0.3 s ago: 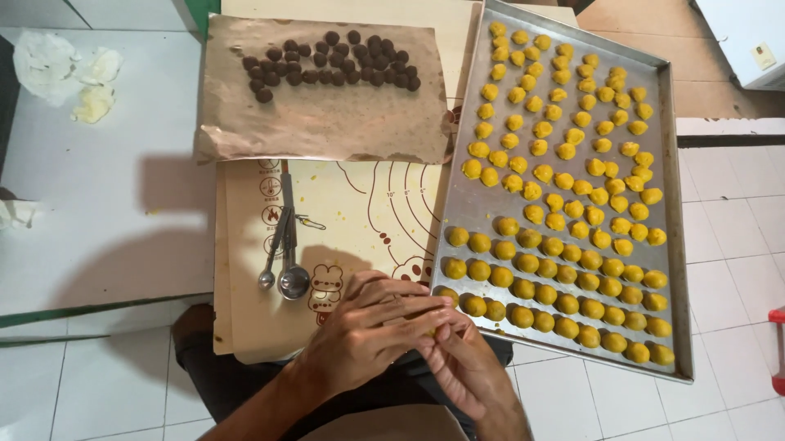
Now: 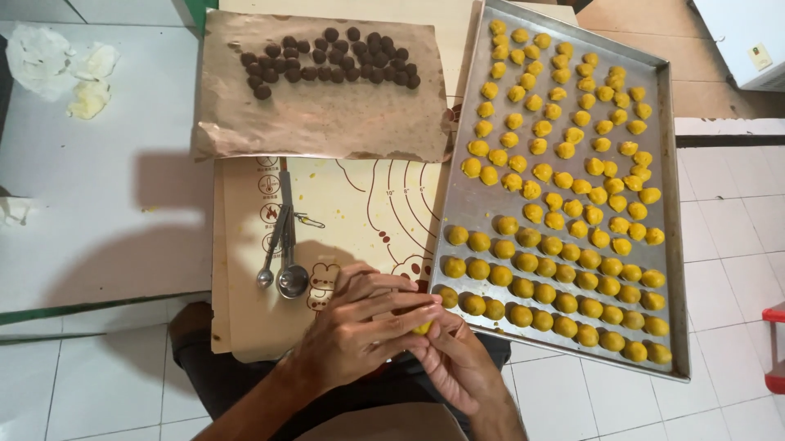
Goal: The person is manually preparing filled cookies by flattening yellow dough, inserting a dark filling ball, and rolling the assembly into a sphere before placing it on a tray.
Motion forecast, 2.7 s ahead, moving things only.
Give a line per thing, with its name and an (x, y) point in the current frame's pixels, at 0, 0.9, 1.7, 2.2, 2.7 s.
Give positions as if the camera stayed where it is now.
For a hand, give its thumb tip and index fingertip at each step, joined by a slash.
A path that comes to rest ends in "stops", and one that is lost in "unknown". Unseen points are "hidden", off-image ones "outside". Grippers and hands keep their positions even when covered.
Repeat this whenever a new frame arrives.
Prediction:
yellow dough ball: (422, 326) (423, 305) (419, 317) (418, 308) (429, 299)
left hand: (430, 340)/(437, 309) (425, 316)/(437, 287) (420, 337)/(437, 299) (422, 333)/(432, 292) (435, 318)/(447, 278)
right hand: (429, 326)/(415, 313) (424, 325)/(425, 274) (435, 314)/(399, 296) (429, 308)/(400, 307) (438, 298)/(411, 276)

